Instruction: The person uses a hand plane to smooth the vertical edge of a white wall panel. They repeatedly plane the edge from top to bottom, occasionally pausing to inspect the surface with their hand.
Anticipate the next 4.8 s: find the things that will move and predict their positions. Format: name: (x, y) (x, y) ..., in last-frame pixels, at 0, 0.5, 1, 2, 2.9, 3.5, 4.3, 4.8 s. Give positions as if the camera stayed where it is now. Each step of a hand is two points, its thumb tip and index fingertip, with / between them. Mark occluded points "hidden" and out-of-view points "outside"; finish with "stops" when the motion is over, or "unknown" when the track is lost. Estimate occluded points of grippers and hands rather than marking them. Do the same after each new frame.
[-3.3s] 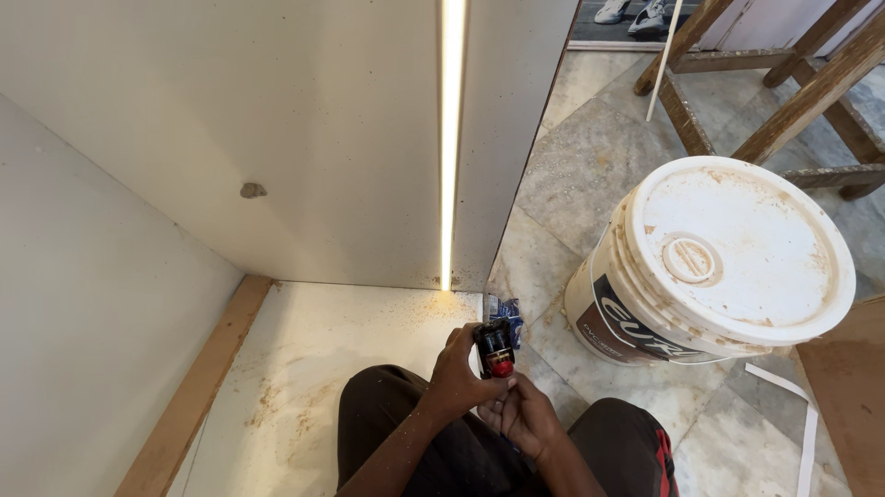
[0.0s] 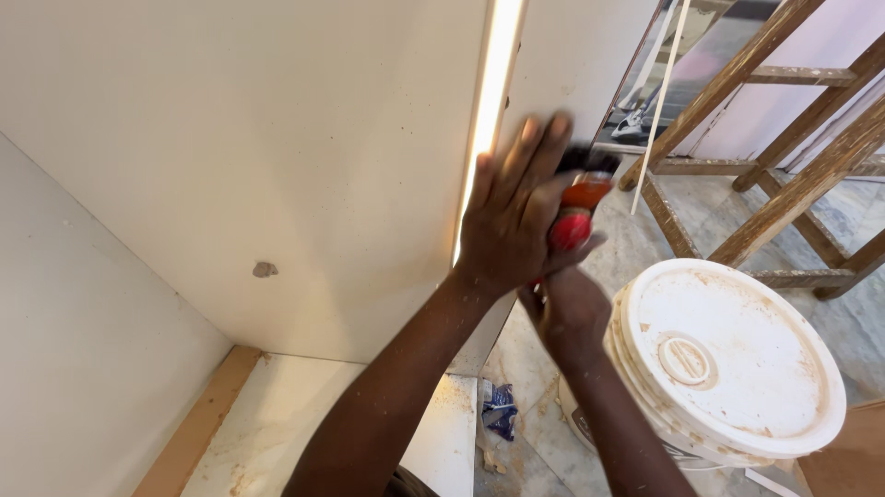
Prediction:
black and red hand plane: (578, 207) (628, 63) (633, 73) (661, 53) (524, 430) (552, 491) (531, 332) (529, 331)
right hand: (519, 285)/(540, 275) (598, 96)/(613, 84) (563, 182)/(577, 172) (573, 153)/(593, 150) (528, 475)/(527, 460) (551, 473)/(551, 478) (526, 335)/(563, 329) (502, 334)/(537, 325)

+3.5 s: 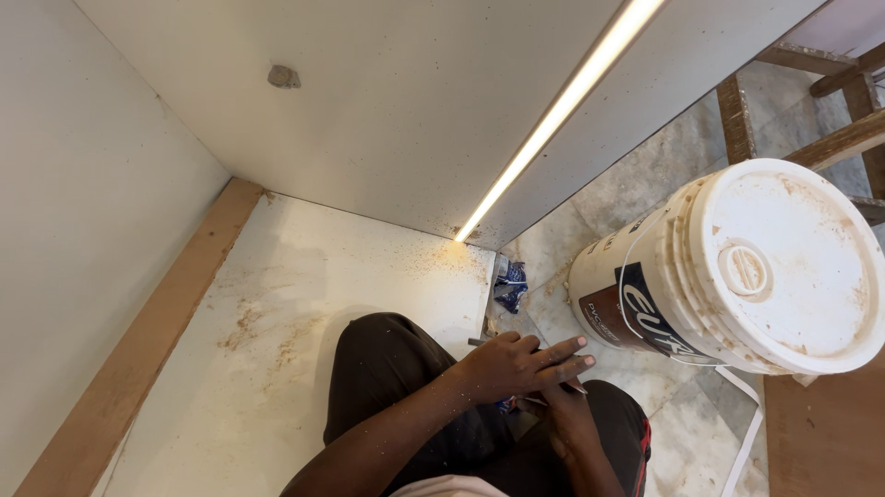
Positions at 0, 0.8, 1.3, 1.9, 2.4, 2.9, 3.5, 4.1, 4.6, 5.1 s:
black and red hand plane: (542, 384) (569, 233) (562, 231) (553, 223) (615, 171) (546, 245) (557, 239) (572, 209) (538, 248) (562, 227)
left hand: (551, 376)/(588, 357) (526, 263)/(531, 259) (543, 239)/(543, 237) (533, 232)/(541, 237) (563, 200)/(576, 217) (525, 254)/(528, 264) (532, 250)/(535, 266) (544, 234)/(542, 249) (515, 261)/(516, 271) (520, 251)/(518, 263)
right hand: (539, 367)/(533, 368) (565, 236)/(607, 238) (542, 230)/(587, 228) (535, 235)/(579, 233) (585, 188)/(626, 191) (529, 251)/(557, 250) (538, 247)/(566, 241) (555, 226)/(591, 223) (522, 256)/(550, 249) (532, 252)/(563, 252)

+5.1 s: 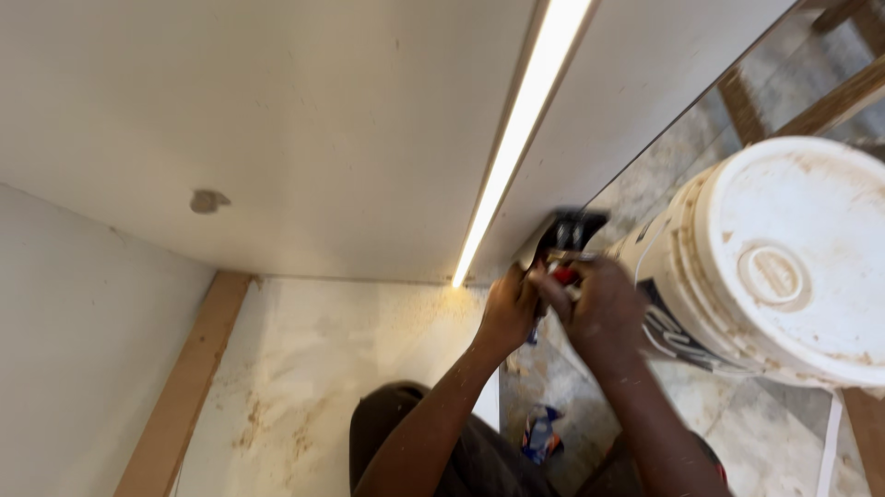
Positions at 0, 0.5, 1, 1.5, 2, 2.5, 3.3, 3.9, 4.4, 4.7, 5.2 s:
black and red hand plane: (564, 248) (553, 272) (531, 286) (534, 280) (525, 288) (536, 285) (525, 290) (547, 321) (556, 381) (538, 387) (556, 408)
left hand: (527, 280)/(529, 292) (528, 288)/(532, 304) (512, 291)/(530, 293) (519, 291)/(525, 297) (513, 298)/(522, 300) (524, 299)/(528, 303) (516, 308)/(517, 310) (525, 328)/(532, 331) (561, 403)/(546, 393) (567, 405)/(554, 393) (579, 437)/(563, 419)
right hand: (530, 290)/(568, 281) (528, 299)/(555, 288) (512, 306)/(537, 292) (516, 295)/(541, 283) (508, 306)/(535, 296) (513, 304)/(544, 291) (508, 312)/(532, 296) (553, 337)/(571, 330) (579, 388)/(554, 380) (553, 403)/(541, 395) (519, 409)/(527, 394)

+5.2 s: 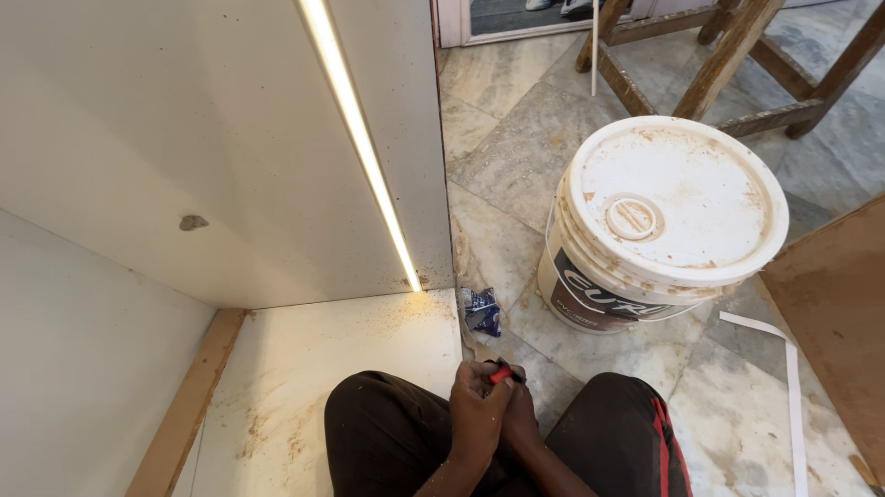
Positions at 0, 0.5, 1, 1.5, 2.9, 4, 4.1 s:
black and red hand plane: (503, 374) (506, 378) (498, 354) (535, 346) outside (429, 176) (430, 188)
left hand: (509, 379)/(497, 370) (511, 388)/(492, 391) (458, 378)/(451, 365) (447, 388)/(449, 384) outside unknown
right hand: (482, 390)/(490, 378) (505, 390)/(497, 383) (531, 369)/(525, 338) (562, 338)/(533, 321) outside (410, 189)/(428, 180) (412, 197)/(429, 190)

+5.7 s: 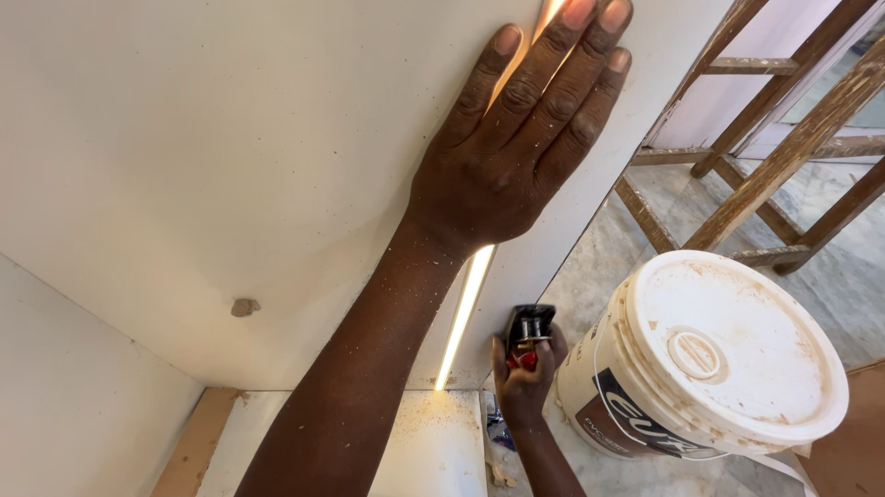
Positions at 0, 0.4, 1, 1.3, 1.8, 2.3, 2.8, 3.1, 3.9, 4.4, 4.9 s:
black and red hand plane: (527, 340) (575, 457) outside (548, 456) (556, 480) (548, 473) (547, 466) (575, 482) (590, 494) outside outside
left hand: (568, 123)/(615, 55) (554, 174)/(599, 123) outside/(558, 491) outside/(511, 477) outside/(519, 481) outside/(512, 482) outside/(514, 478) outside (494, 460)/(484, 446) (508, 448)/(495, 435) outside
right hand: (495, 343)/(541, 339) (587, 436)/(546, 431) (599, 495)/outside (623, 483)/(660, 452) outside/(566, 446) outside/(563, 451) (571, 483)/(546, 481) (584, 472)/(559, 472) (609, 472)/(582, 476) (621, 473)/(576, 474) outside

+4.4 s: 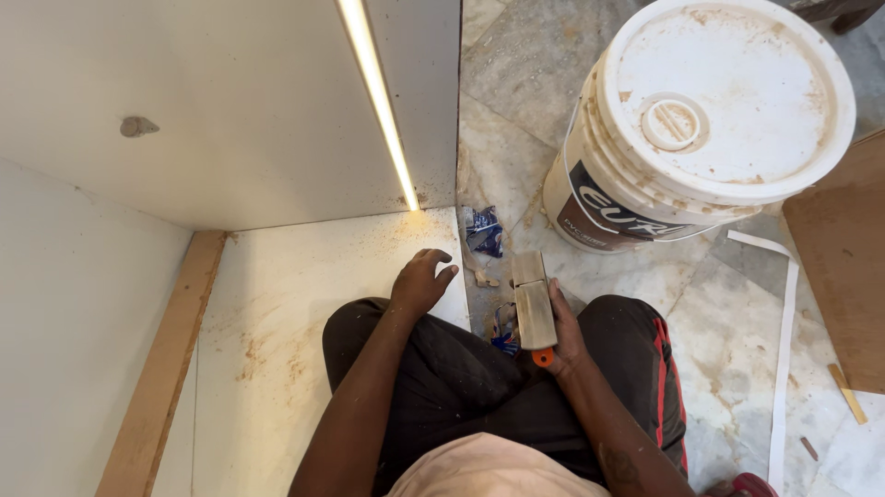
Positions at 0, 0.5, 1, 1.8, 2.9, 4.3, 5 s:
black and red hand plane: (532, 304) (561, 343) (546, 359) (495, 353) (695, 345) (580, 340) (651, 359)
small yellow wooden strip: (848, 393) (848, 393) (848, 393) (848, 393) (848, 393) (848, 393) (784, 413)
left hand: (456, 268)/(447, 259) (524, 335)/(539, 304) (531, 340)/(544, 319) (496, 335)/(500, 340) (709, 342)/(700, 322) (592, 343)/(581, 332) (660, 347)/(653, 344)
right hand: (558, 279)/(519, 285) (592, 304)/(523, 321) (573, 318)/(521, 334) (497, 353)/(491, 351) (762, 337)/(778, 330) (810, 419)/(878, 401) (826, 437)/(832, 441)

